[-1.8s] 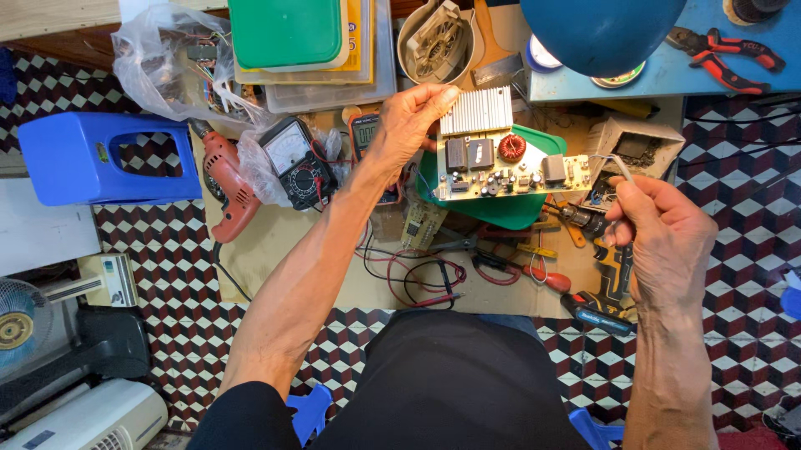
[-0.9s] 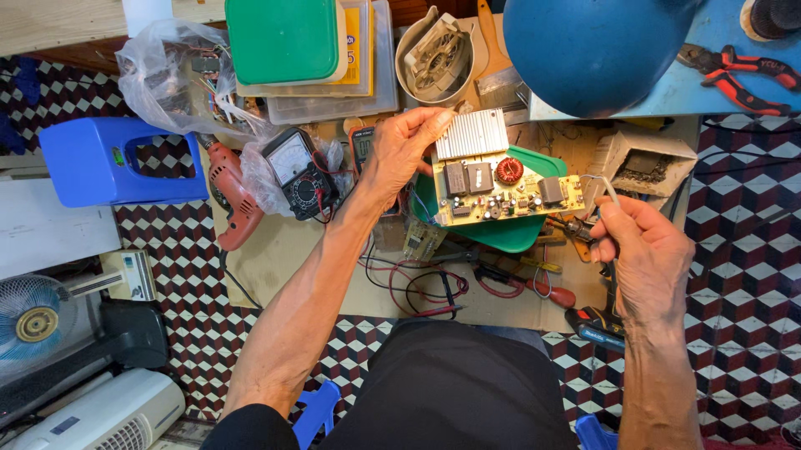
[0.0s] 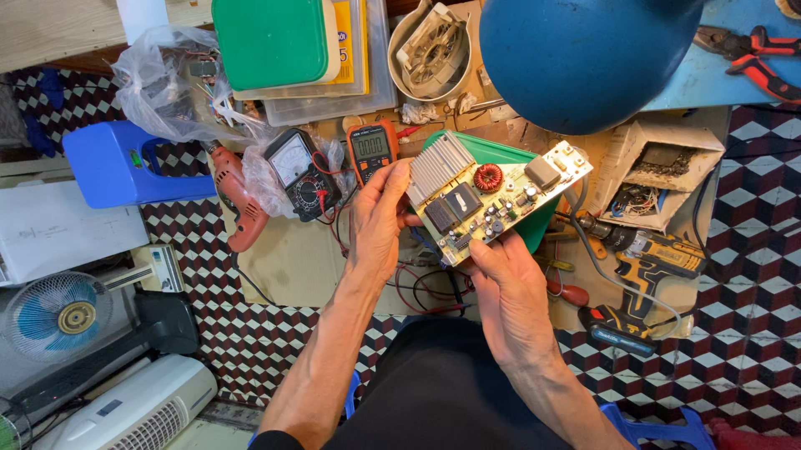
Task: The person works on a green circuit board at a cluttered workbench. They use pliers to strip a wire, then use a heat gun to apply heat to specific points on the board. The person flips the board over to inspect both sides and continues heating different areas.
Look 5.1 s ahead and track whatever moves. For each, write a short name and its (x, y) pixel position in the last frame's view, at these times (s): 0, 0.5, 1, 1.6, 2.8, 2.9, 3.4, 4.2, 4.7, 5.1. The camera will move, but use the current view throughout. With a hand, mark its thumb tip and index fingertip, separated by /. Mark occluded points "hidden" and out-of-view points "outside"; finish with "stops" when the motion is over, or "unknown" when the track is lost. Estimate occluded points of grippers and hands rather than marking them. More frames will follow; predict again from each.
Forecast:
left hand: (397, 170)/(415, 162) (394, 175)/(411, 167) (395, 178)/(412, 170) (393, 184)/(408, 174) stops
right hand: (481, 244)/(475, 210) (488, 246)/(488, 214) (492, 246)/(492, 215) (492, 244)/(494, 213) (493, 242)/(490, 216) (493, 244)/(491, 218) stops

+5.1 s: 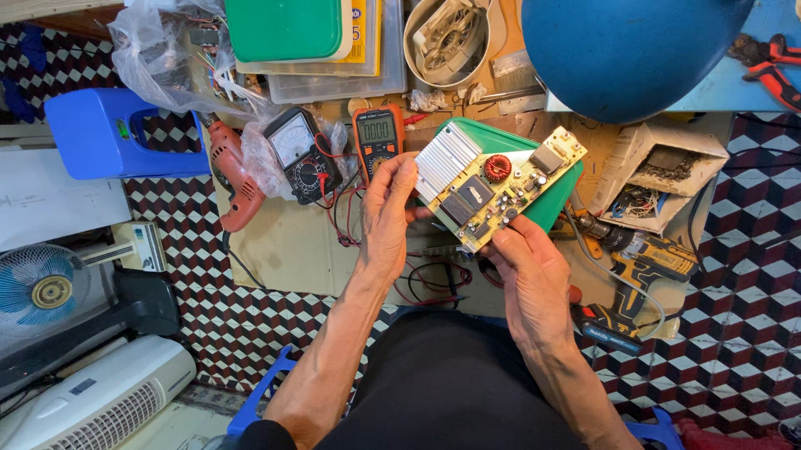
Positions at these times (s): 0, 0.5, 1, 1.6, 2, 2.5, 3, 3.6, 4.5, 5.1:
main circuit board with heatsink: (491, 185) (492, 183) (492, 185) (493, 184) (489, 184) (491, 181) (487, 187) (487, 187) (500, 176) (494, 249)
left hand: (403, 166)/(420, 159) (405, 166)/(421, 159) (406, 170)/(420, 160) (407, 169)/(419, 159) (407, 163)/(421, 154) (412, 156)/(419, 143) (426, 268)/(430, 253) (405, 250)/(407, 228) (443, 163)/(427, 153) (402, 263)/(420, 235)
right hand: (503, 233)/(495, 211) (501, 231)/(499, 209) (493, 228)/(492, 219) (504, 234)/(494, 222) (498, 249)/(501, 229) (503, 279)/(505, 262) (533, 335)/(513, 344) (586, 262)/(578, 261) (603, 175)/(590, 175) (600, 247)/(587, 261)

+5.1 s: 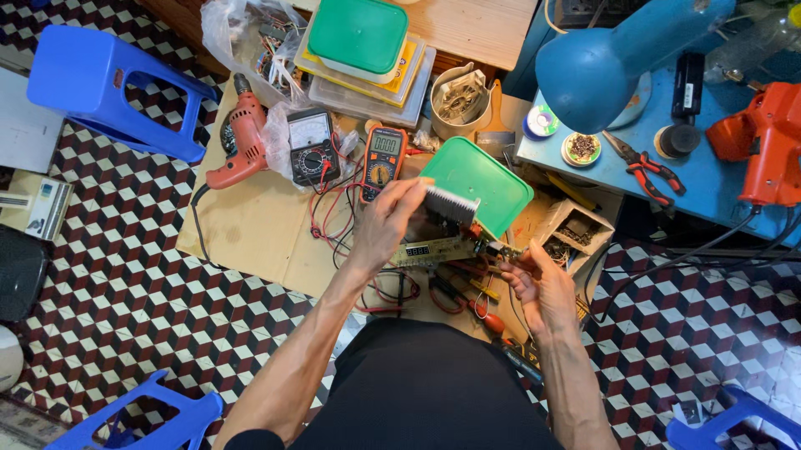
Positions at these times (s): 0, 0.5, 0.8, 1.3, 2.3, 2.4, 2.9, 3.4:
main circuit board with heatsink: (469, 225) (423, 279) (417, 284) (390, 297) (478, 192) (476, 190) (475, 188) (485, 196)
long narrow display circuit board: (428, 251) (428, 251) (428, 251) (415, 226) (387, 172) (391, 173) (403, 161) (403, 161)
left hand: (416, 191)/(427, 187) (374, 280)/(383, 272) (374, 281)/(375, 275) (325, 299)/(332, 281) (423, 189)/(430, 177) (423, 188)/(431, 178) (430, 187)/(418, 171) (452, 172)/(447, 163)
right hand: (539, 245)/(527, 258) (485, 292)/(482, 292) (470, 307)/(468, 307) (454, 262)/(444, 277) (551, 226)/(534, 233) (541, 227)/(531, 230) (540, 219)/(532, 218) (553, 209)/(546, 208)

